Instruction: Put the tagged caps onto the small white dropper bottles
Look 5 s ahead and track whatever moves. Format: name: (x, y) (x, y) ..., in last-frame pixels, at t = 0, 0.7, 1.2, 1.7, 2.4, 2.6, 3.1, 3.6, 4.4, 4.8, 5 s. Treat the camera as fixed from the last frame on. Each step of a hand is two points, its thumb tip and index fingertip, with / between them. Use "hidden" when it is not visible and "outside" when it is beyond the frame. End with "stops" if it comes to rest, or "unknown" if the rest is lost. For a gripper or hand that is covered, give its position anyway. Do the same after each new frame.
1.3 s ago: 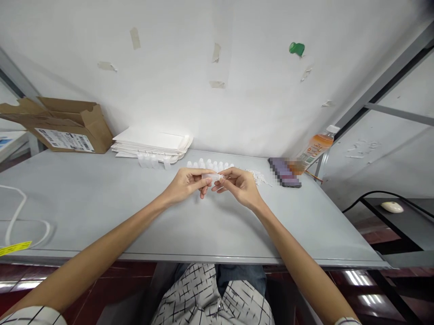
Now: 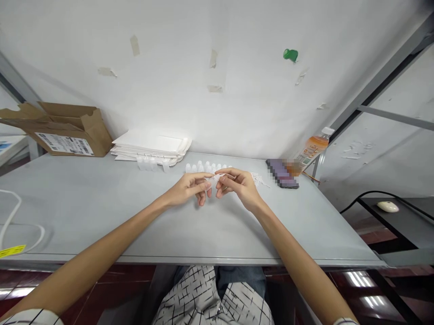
small white dropper bottle: (211, 181) (206, 186) (208, 183) (207, 184) (206, 185) (203, 182) (204, 182) (206, 186) (211, 188) stops
thin white plastic tether tag: (221, 176) (222, 179) (219, 183) (220, 180) (217, 180) (217, 179) (217, 183) (222, 188) (225, 184) (221, 184) (220, 185)
small white bottle cap: hidden hidden hidden hidden hidden hidden hidden (236, 188) (220, 187) (217, 188) (216, 188)
left hand: (212, 184)/(217, 178) (212, 176)/(203, 189) (210, 178)/(199, 190) (212, 183)/(211, 194) (211, 179)/(214, 185) (207, 175)/(211, 181) (211, 181)/(209, 185) (214, 186)/(212, 188) (214, 189)/(215, 192) (214, 188)/(214, 190) (213, 186)/(213, 188)
right hand: (220, 177)/(215, 175) (214, 186)/(214, 183) (212, 185)/(217, 186) (214, 181)/(217, 183) (253, 156)/(250, 158) (259, 161)/(258, 164) (241, 187)/(240, 190) (240, 187)/(238, 190) (225, 184)/(224, 187) (221, 186)/(221, 190) (220, 188)/(220, 192)

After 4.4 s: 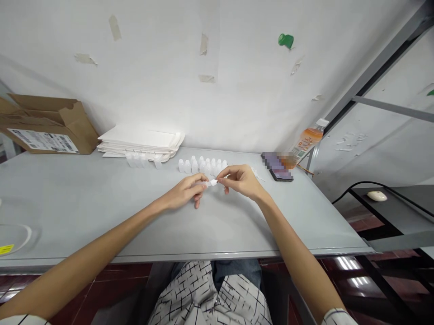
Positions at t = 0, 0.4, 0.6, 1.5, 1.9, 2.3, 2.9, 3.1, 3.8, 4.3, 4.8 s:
thin white plastic tether tag: (219, 179) (216, 179) (214, 180) (212, 185) (218, 195) (210, 184) (215, 194) (212, 181) (213, 193) (212, 176) (213, 176)
left hand: (208, 185)/(209, 188) (208, 183)/(208, 186) (206, 181)/(207, 183) (208, 180)/(210, 178) (209, 181)/(211, 178) (207, 180)/(211, 175) (209, 184)/(212, 175) (207, 179)/(210, 178) (208, 186)/(212, 173) (210, 185)/(210, 186) (209, 188)/(209, 191)
right hand: (218, 180)/(218, 182) (215, 181)/(215, 185) (214, 183)/(214, 187) (210, 187)/(207, 187) (210, 180)/(216, 197) (210, 182)/(210, 185) (213, 176)/(217, 192) (212, 178)/(216, 186) (209, 178)/(221, 190) (212, 179)/(215, 186) (212, 182)/(217, 191)

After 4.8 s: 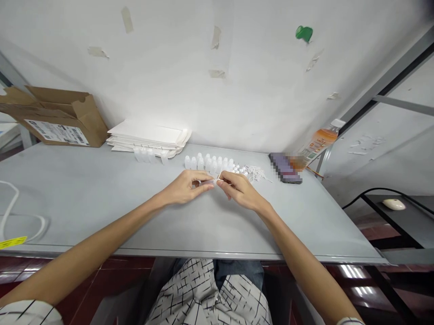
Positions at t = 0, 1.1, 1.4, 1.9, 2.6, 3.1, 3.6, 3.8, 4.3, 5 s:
small white dropper bottle: (207, 181) (204, 169) (206, 170) (208, 177) stops
thin white plastic tether tag: (219, 174) (213, 155) (211, 154) (219, 174) stops
small white bottle cap: (216, 181) (209, 166) (210, 165) (214, 178) stops
left hand: (215, 186)/(215, 189) (209, 174)/(206, 168) (211, 176)/(209, 167) (214, 179)/(214, 180) (217, 180)/(215, 185) (218, 180)/(216, 184) (219, 181)/(217, 183) (219, 181)/(217, 185) (218, 179)/(216, 184) (216, 178)/(215, 183)
right hand: (218, 180)/(223, 189) (243, 158)/(245, 168) (241, 167)/(242, 171) (225, 172)/(223, 163) (227, 170)/(228, 171) (226, 176)/(226, 173) (229, 173)/(226, 172) (228, 173)/(226, 172) (230, 169)/(226, 172) (225, 171)/(223, 173)

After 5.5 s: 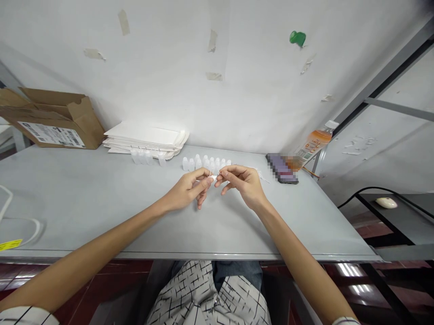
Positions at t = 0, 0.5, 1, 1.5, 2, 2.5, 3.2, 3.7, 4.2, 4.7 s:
small white dropper bottle: (207, 180) (206, 179) (205, 181) (201, 170) (151, 158) (125, 169) (126, 163) stops
thin white plastic tether tag: (215, 173) (211, 174) (210, 176) (206, 163) (155, 151) hidden hidden hidden (120, 157) (120, 157)
small white bottle cap: (214, 179) (213, 178) (212, 180) (206, 167) (156, 156) (128, 165) (130, 159) (128, 158) stops
left hand: (214, 179)/(213, 184) (213, 179)/(212, 183) (213, 181)/(212, 183) (205, 169)/(210, 172) (166, 162)/(158, 156) (139, 171)/(131, 167) (139, 168)/(125, 151) (152, 151)/(150, 140) (208, 178)/(210, 181) (210, 180)/(212, 181)
right hand: (223, 171)/(220, 175) (218, 174)/(216, 179) (217, 176)/(216, 181) (229, 165)/(223, 168) (238, 161)/(233, 165) (234, 165)/(230, 170) (232, 168)/(228, 174) (245, 165)/(241, 169) (228, 174)/(225, 170) (228, 175)/(226, 174)

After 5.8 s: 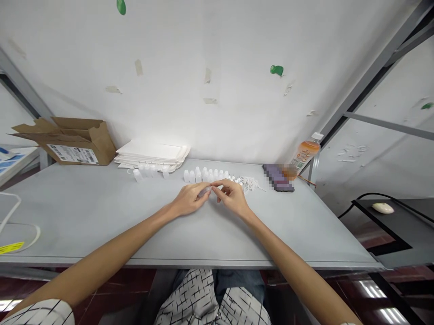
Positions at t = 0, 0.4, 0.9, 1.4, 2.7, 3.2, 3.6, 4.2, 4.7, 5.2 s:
thin white plastic tether tag: hidden hidden (248, 181) (245, 187) (220, 189) (217, 193) (218, 193) (220, 189) (217, 190) (214, 191)
right hand: (213, 187)/(210, 187) (224, 179)/(221, 181) (251, 179)/(250, 182) (244, 190)/(246, 191) (218, 190)/(218, 194) (216, 198)/(216, 200) (214, 198)/(219, 202) (216, 191)/(218, 186) (222, 187)/(218, 189) (212, 196)/(214, 195)

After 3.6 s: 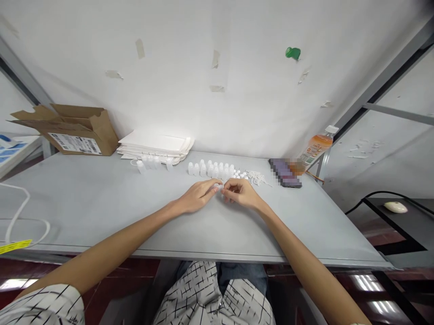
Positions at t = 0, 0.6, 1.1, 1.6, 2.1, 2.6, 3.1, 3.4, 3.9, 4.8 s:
thin white plastic tether tag: (223, 187) (225, 183) (222, 184) (219, 185) (220, 182) (221, 181) (221, 181) (221, 179) (220, 179) (228, 178)
left hand: (218, 187)/(224, 186) (218, 187)/(223, 186) (217, 184)/(220, 185) (213, 181)/(217, 181) (214, 181)/(218, 180) (217, 186)/(220, 181) (215, 183)/(218, 177) (215, 182)/(220, 179) stops
right hand: (220, 192)/(224, 196) (222, 185)/(224, 180) (227, 181)/(223, 183) (216, 190)/(218, 189) (222, 187)/(220, 187) (225, 182)/(221, 183) (222, 183)/(221, 183) (221, 182)/(221, 182) (221, 181)/(221, 182) (220, 186)/(222, 184)

